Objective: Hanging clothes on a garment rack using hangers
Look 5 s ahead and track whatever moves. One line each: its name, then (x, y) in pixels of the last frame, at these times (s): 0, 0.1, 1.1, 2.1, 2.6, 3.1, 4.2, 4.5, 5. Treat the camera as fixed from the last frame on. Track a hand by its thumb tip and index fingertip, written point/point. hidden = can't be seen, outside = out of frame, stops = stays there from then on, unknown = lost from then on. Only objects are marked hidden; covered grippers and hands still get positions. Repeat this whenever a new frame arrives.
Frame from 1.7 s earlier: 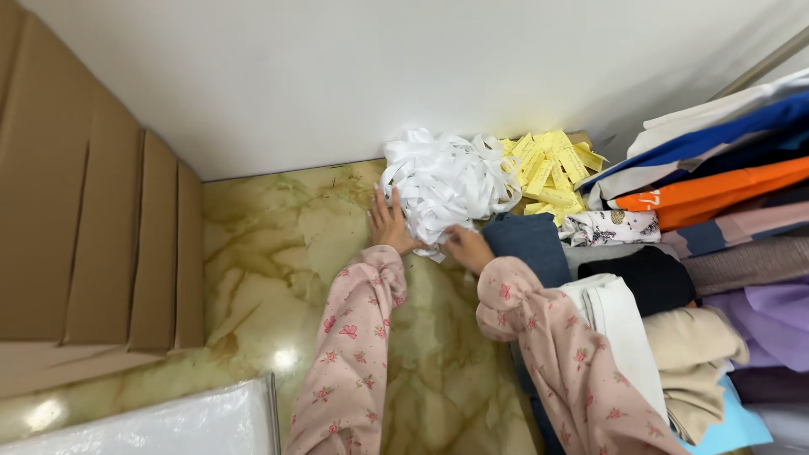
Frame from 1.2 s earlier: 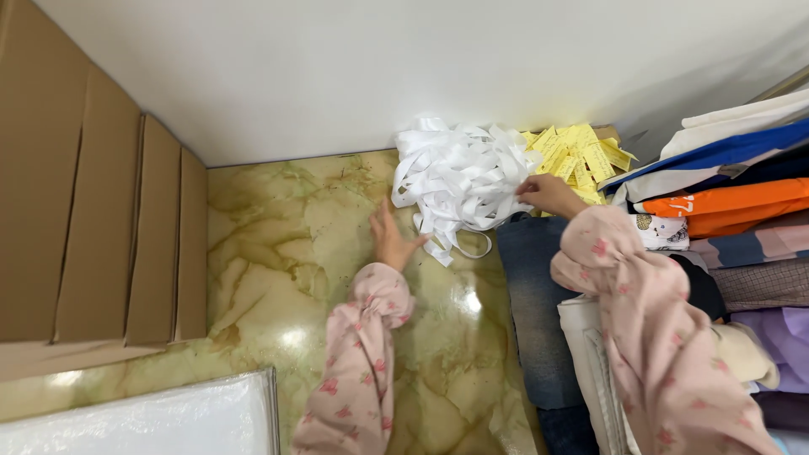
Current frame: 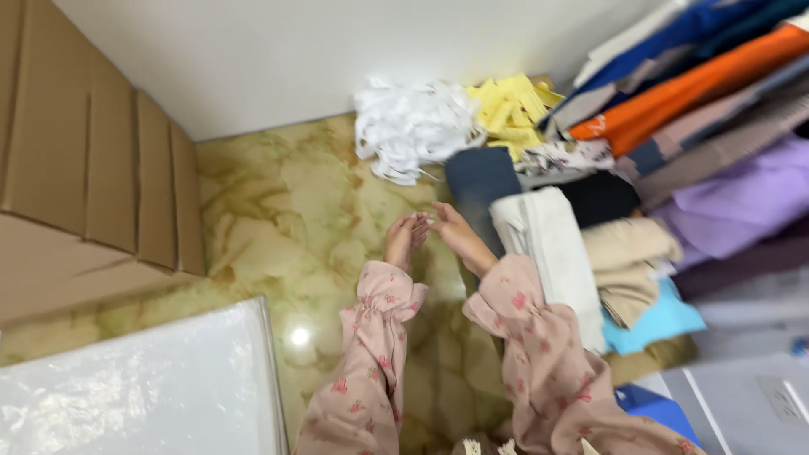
off-white jeans: (554, 259) (552, 256) (662, 390) outside outside outside outside outside outside
left hand: (416, 213)/(422, 212) (435, 237)/(442, 236) outside/(620, 355) outside/(674, 443) (671, 450)/(645, 436) outside outside outside outside
right hand: (427, 220)/(434, 205) (470, 251)/(494, 214) (665, 451)/(719, 389) outside outside outside outside outside outside

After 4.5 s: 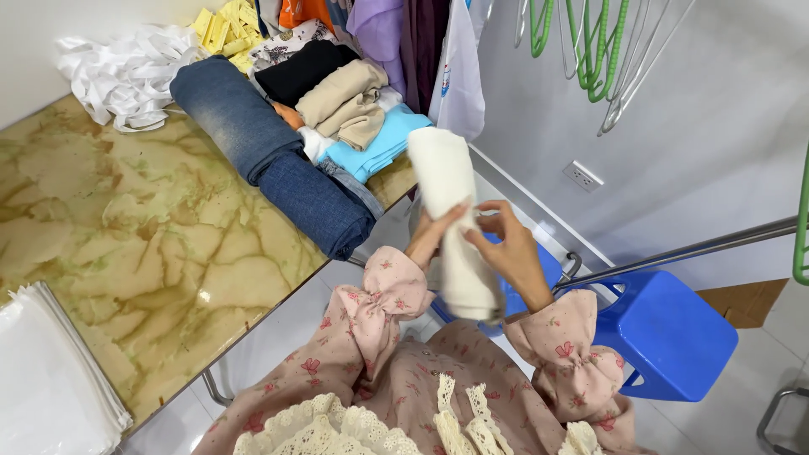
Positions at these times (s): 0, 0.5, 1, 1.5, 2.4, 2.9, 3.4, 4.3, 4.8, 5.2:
off-white jeans: (455, 225) (448, 226) (453, 218) (415, 217) (409, 238) (384, 247) (325, 314) (255, 415) (249, 395) (184, 405)
left hand: (469, 198)/(444, 199) (430, 190)/(435, 209) (443, 174)/(429, 186) (396, 184)/(406, 195) (403, 207)/(408, 217) (354, 221)/(372, 231) (315, 305)/(325, 285) (212, 407)/(255, 370) (271, 426)/(235, 381) (234, 386)/(198, 384)
right hand: (462, 232)/(479, 210) (470, 212)/(466, 207) (451, 225)/(479, 194) (430, 210)/(435, 201) (418, 223)/(436, 200) (375, 245)/(405, 229) (335, 297)/(349, 276) (252, 398)/(236, 378) (258, 357)/(251, 391) outside/(195, 440)

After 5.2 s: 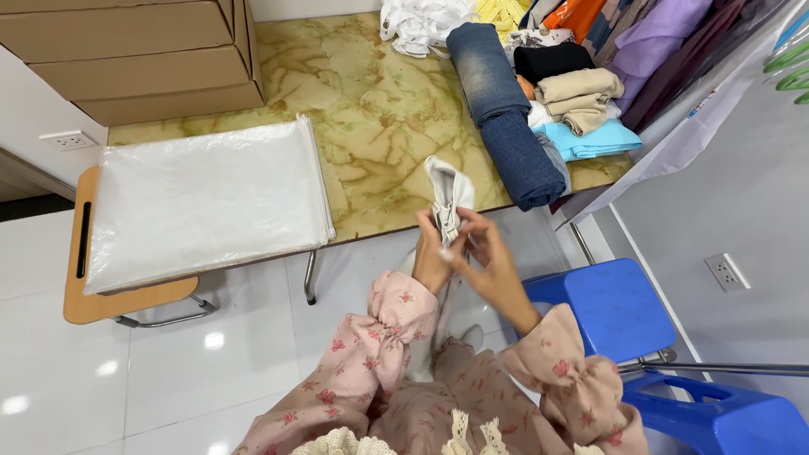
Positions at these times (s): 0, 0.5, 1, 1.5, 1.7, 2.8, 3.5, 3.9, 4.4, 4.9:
off-white jeans: (446, 215) (473, 260) (538, 276) (591, 269) (618, 267) (624, 156) (602, 127) (605, 130) (606, 131) (615, 142)
left hand: (469, 227)/(440, 215) (459, 257)/(467, 239) (429, 204)/(429, 204) (481, 173)/(483, 171) (500, 173)/(499, 168) (571, 78)/(582, 70) (577, 65)/(583, 61) (574, 69)/(586, 59) (562, 69)/(571, 60) (554, 102)/(565, 89)
right hand: (443, 256)/(462, 233) (525, 277)/(526, 260) (702, 311)/(703, 308) (778, 308)/(773, 293) outside (787, 90)/(791, 68) (750, 79)/(787, 68) (788, 82)/(757, 98) (801, 80)/(771, 87) outside/(781, 134)

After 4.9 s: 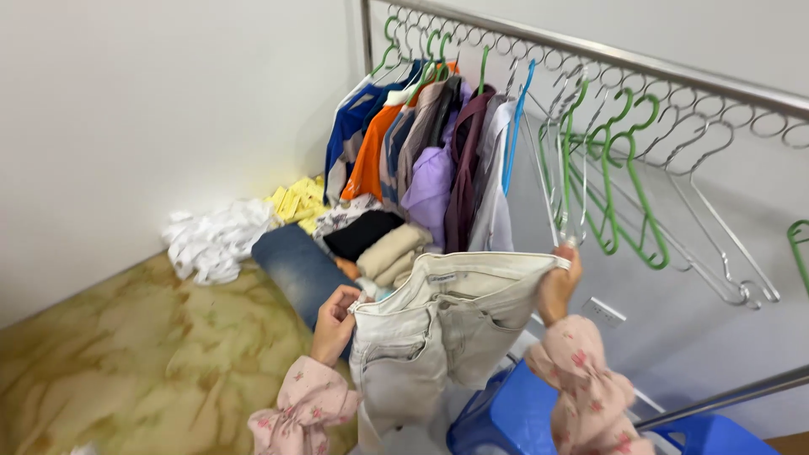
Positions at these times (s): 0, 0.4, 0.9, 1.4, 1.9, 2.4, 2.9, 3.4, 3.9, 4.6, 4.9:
off-white jeans: (436, 326) (508, 437) outside outside outside outside outside outside outside outside outside
silver wire hanger: (554, 171) (598, 269) (603, 332) (555, 411) (492, 416) outside outside outside outside outside outside
left hand: (362, 311)/(364, 297) (361, 369)/(358, 367) (404, 441)/(378, 408) (414, 436)/(352, 386) (373, 407)/(335, 390) outside outside outside outside outside outside
right hand: (572, 245)/(554, 260) (685, 371)/(665, 395) outside outside outside outside outside outside outside outside outside

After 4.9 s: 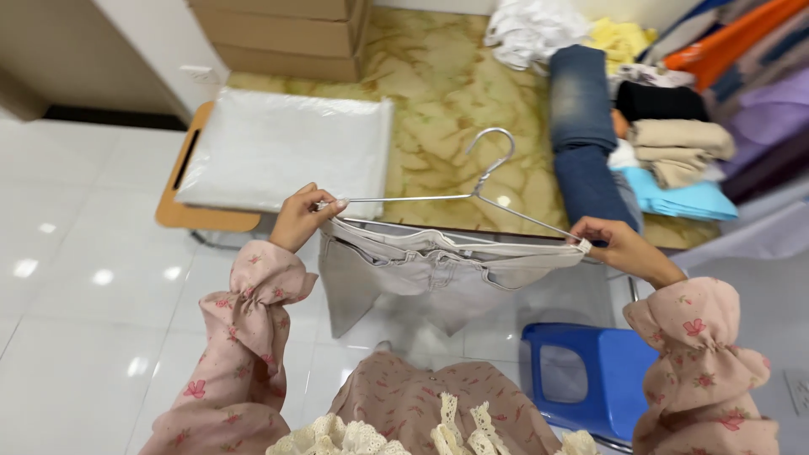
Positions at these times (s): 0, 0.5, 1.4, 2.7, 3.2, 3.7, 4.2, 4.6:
off-white jeans: (436, 272) (524, 302) (661, 425) (752, 274) outside outside outside outside
silver wire hanger: (470, 209) (582, 252) (778, 392) outside outside outside outside outside
left hand: (342, 202)/(337, 209) (453, 191)/(444, 197) (658, 240)/(655, 237) outside outside outside outside outside
right hand: (575, 249)/(570, 246) (701, 339)/(674, 347) (759, 415)/(768, 442) outside outside outside outside outside

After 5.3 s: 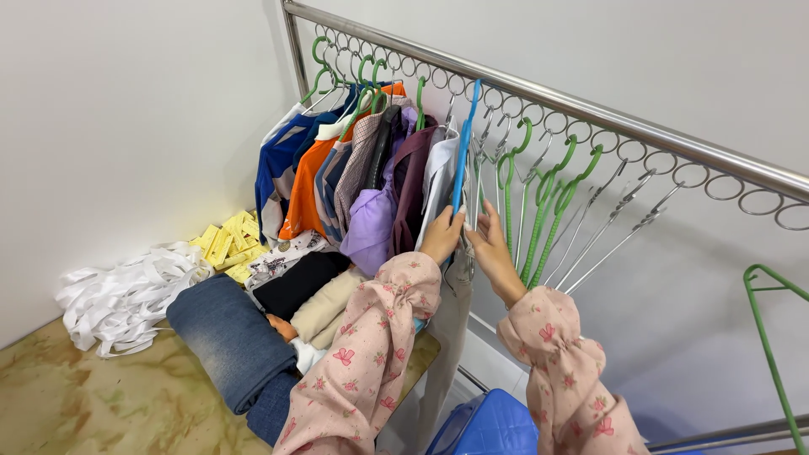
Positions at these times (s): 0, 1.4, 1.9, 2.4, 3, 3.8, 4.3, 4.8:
blue plastic hanger: (463, 154) (366, 371) (404, 354) (408, 344) (445, 352) (466, 362) (479, 328) (524, 424)
light blue garment: (372, 362) (372, 362) (372, 362) (372, 362) (380, 346) (392, 331) (409, 432) outside
left hand: (465, 212)/(462, 225) (269, 442)/(265, 442) (322, 416)/(289, 449) (329, 414)/(269, 437) (395, 373)/(391, 353) (386, 351)/(377, 327) (422, 397)/(404, 378) (367, 437)/(360, 432)
right hand: (467, 230)/(487, 203) (414, 367)/(418, 372) (425, 381)/(411, 382) (416, 382)/(402, 373) (431, 394)/(429, 398) (457, 409)/(453, 416) (434, 429)/(446, 393) outside/(511, 451)

